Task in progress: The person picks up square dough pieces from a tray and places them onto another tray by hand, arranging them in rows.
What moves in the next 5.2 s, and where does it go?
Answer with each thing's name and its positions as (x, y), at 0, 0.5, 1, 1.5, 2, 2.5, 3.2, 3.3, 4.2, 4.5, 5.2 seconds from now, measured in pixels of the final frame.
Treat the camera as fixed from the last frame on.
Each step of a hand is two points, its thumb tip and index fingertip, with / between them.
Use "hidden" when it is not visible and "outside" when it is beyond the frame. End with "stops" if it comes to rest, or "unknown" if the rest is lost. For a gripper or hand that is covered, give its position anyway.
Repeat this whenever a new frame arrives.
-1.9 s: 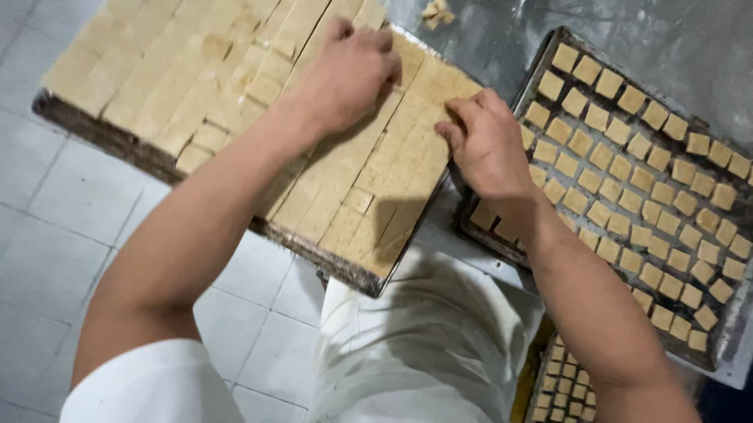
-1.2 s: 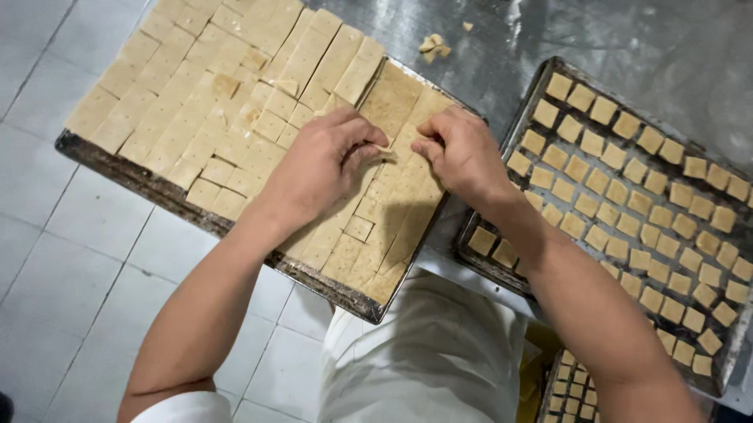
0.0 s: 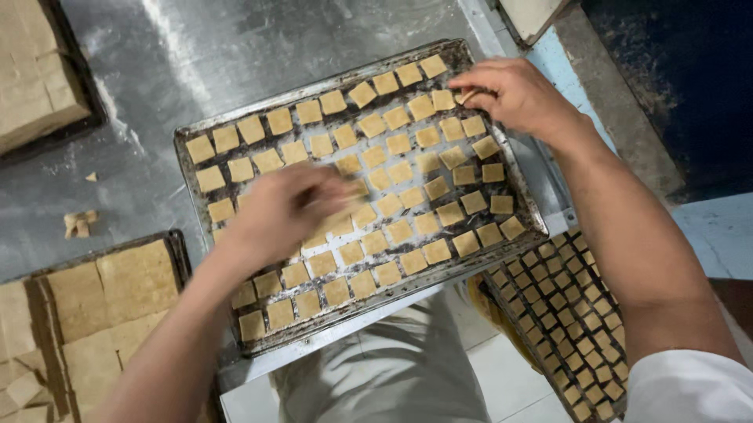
baking tray filled with dough squares: (359, 197) (359, 197) (359, 197) (359, 197) (339, 211) (359, 238) (739, 310) (738, 324) outside stops
strip of dough squares: (466, 96) (463, 94) (458, 65) (444, 70) (444, 70) hidden hidden hidden hidden hidden hidden
dough square: (353, 190) (446, 114) (467, 105) (467, 105) (467, 105) hidden hidden hidden hidden hidden hidden
left hand: (342, 205)/(345, 194) (450, 110)/(448, 107) (282, 180)/(276, 178) (97, 351)/(84, 327) (248, 373)/(201, 329) (241, 364)/(215, 326) (650, 352)/(615, 285) (631, 353)/(602, 292) (317, 400)/(319, 375) outside outside
right hand: (464, 104)/(454, 88) (472, 102)/(464, 87) (457, 63)/(457, 46) (455, 83)/(458, 45) (520, 192)/(526, 185) (559, 203)/(543, 218) outside outside (547, 264)/(543, 276) (393, 244)/(393, 244) (306, 307)/(306, 299)

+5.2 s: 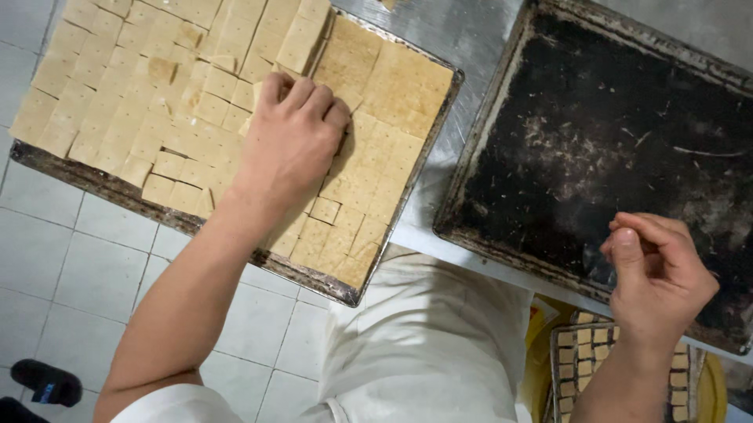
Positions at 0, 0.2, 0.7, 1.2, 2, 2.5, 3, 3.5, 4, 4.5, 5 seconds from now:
pair of dough squares: hidden hidden (506, 239) (479, 250) stops
strip of dough squares: hidden hidden hidden hidden (390, 172) (383, 145) (418, 148) (620, 259) (611, 287) (596, 290) (586, 289)
dough square: hidden hidden hidden hidden hidden hidden (345, 142) (552, 275) (545, 274) (524, 273) (516, 263)
left hand: (343, 130)/(331, 119) (345, 125)/(337, 122) (486, 262)/(501, 240) (469, 266)/(483, 229) (350, 143)/(343, 133) (354, 148)/(361, 147) (345, 132)/(346, 134) (522, 289)/(553, 271) (577, 297)/(578, 256) (553, 287)/(557, 260) (556, 281)/(562, 246)
right hand: (623, 232)/(621, 225) (634, 247)/(626, 246) (566, 269)/(580, 252) (500, 273)/(517, 244) (401, 183)/(411, 166) (386, 169)/(390, 144) (418, 126)/(415, 131) (639, 261)/(635, 256) (582, 301)/(592, 266) (567, 300)/(578, 274) (609, 308)/(619, 280)

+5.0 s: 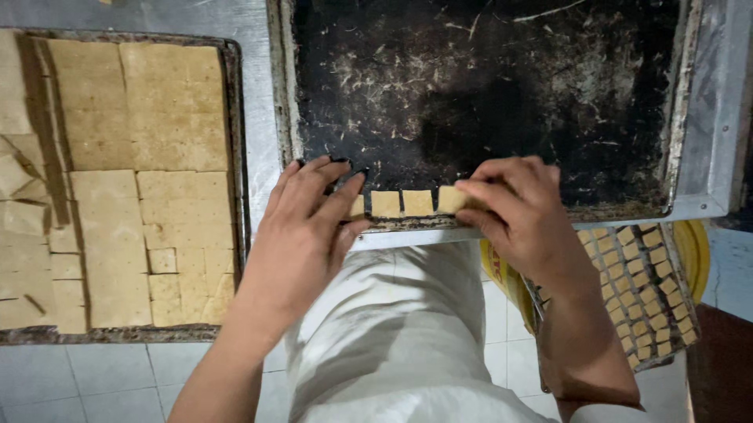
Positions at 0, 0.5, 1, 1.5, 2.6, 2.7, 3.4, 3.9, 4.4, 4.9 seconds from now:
strip of dough squares: (454, 199) (478, 201) (483, 197) (452, 200) stops
strip of dough squares: hidden hidden hidden hidden (35, 201) (57, 193) (322, 138) (351, 160) (395, 147) (423, 154)
dough square: hidden hidden hidden hidden hidden (114, 155) (326, 146) (309, 170) hidden hidden
left hand: (369, 223)/(362, 181) (448, 221)/(443, 181) (451, 216)/(456, 187) (105, 190)/(71, 137) (31, 197)/(44, 174) (36, 187)/(43, 178) (274, 168)/(282, 145) (294, 175)/(289, 156) (371, 148)/(370, 122) (386, 173)/(385, 132)
right hand: (461, 218)/(461, 183) (476, 223)/(480, 185) (493, 219)/(498, 185) (364, 231)/(363, 190) (101, 190)/(104, 179) (103, 166)/(113, 162) (369, 146)/(362, 124) (326, 180)/(326, 156) (398, 166)/(398, 135) (421, 161)/(419, 129)

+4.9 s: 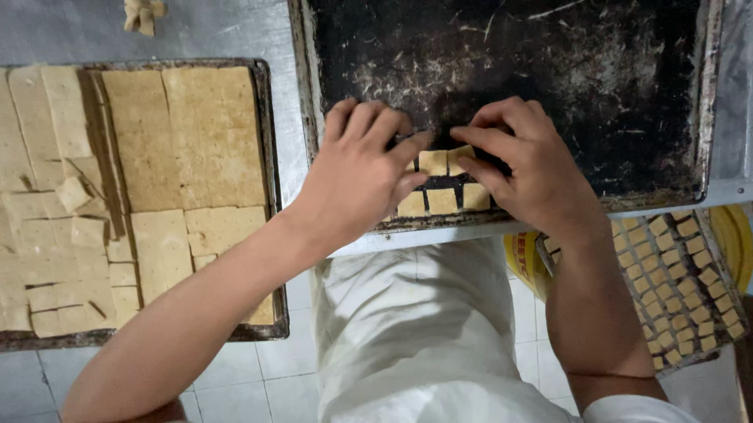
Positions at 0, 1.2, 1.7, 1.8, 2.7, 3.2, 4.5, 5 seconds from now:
strip of dough squares: (461, 160) (443, 155) stops
strip of dough squares: hidden hidden (195, 217) (180, 204) (254, 105) (437, 104) (468, 115) (450, 111)
dough square: hidden hidden hidden hidden (213, 119) (394, 117) hidden hidden
left hand: (421, 179)/(420, 139) (177, 193)/(164, 155) (111, 248)/(110, 229) (106, 249)/(107, 228) (116, 164)/(104, 156) (360, 133)/(369, 112) (422, 131)/(422, 106) (424, 121)/(429, 73)
right hand: (455, 166)/(453, 135) (340, 204)/(329, 181) (177, 240)/(155, 219) (179, 238)/(151, 218) (247, 114)/(249, 110) (433, 127)/(432, 105) (480, 117)/(479, 87) (473, 116)/(469, 84)

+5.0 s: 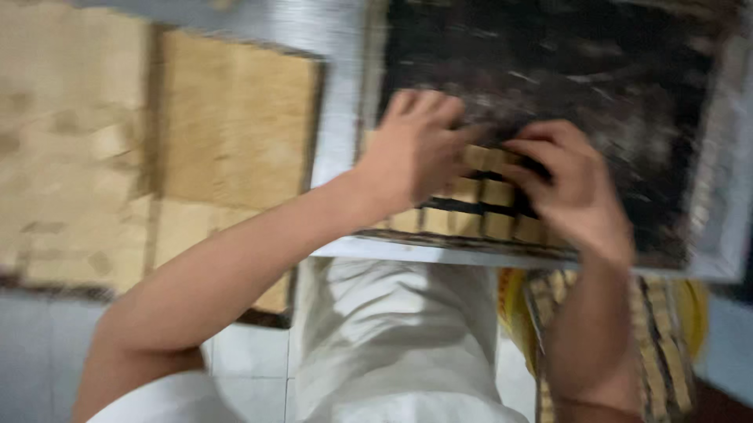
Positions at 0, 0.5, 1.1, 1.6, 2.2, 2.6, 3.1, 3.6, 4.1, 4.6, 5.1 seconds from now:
strip of dough squares: (488, 160) (472, 162) stops
strip of dough squares: hidden hidden (222, 237) (217, 228) (310, 156) (472, 100) (491, 118) (513, 111) (528, 122) (501, 120) (492, 116)
dough square: hidden hidden hidden hidden (264, 144) (449, 84) (418, 115) (413, 116) (412, 112) (411, 108) (409, 104)
left hand: (468, 166)/(480, 126) (212, 228)/(217, 196) (152, 230)/(150, 208) (167, 227)/(171, 213) (212, 166)/(212, 156) (413, 99)/(422, 83) (424, 123)/(423, 103) (440, 118)/(446, 75) (485, 123)/(494, 102) (445, 123)/(465, 78) (186, 220)/(188, 197)
right hand: (512, 169)/(512, 141) (330, 231)/(328, 211) (239, 250)/(246, 235) (219, 245)/(214, 221) (314, 154)/(320, 149) (486, 113)/(492, 109) (451, 125)/(453, 110) (534, 111)/(540, 90) (527, 137)/(534, 108) (549, 125)/(553, 98) (322, 235)/(316, 221)

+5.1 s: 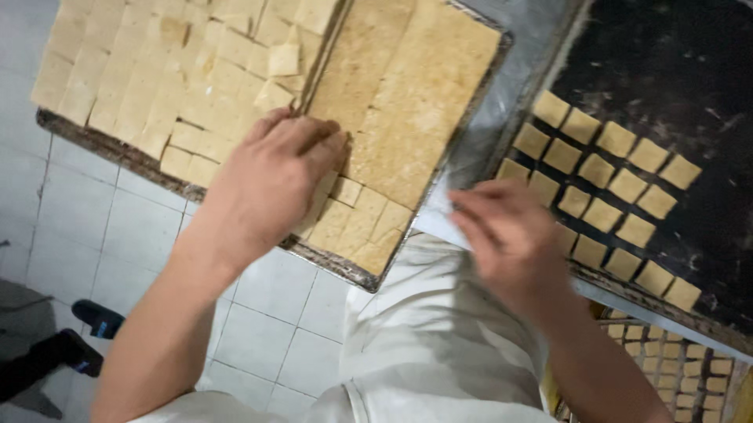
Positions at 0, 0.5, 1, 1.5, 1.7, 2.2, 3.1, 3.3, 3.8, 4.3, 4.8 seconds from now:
strip of dough squares: hidden (358, 206) (332, 175) (388, 139) (483, 153) (732, 28) (703, 54) (710, 65) (701, 81) (699, 62) (653, 73)
dough square: hidden hidden hidden hidden (299, 173) (651, 28) (589, 47) hidden hidden hidden (574, 40)
left hand: (335, 168)/(342, 144) (299, 187)/(313, 159) (293, 191)/(326, 174) (299, 174)/(313, 163) (290, 175)/(304, 168) (636, 13)/(646, 7) (604, 37)/(605, 18) (650, 33)/(659, 18) (642, 65)/(646, 53) (666, 59)/(681, 35) (409, 75)/(414, 31)
right hand: (457, 215)/(456, 199) (357, 216)/(361, 187) (340, 202)/(347, 178) (395, 141)/(399, 134) (490, 148)/(495, 138) (738, 44)/(746, 39) (672, 46)/(679, 20) outside (694, 94)/(715, 61) (705, 77)/(731, 37) (574, 148)/(593, 124)

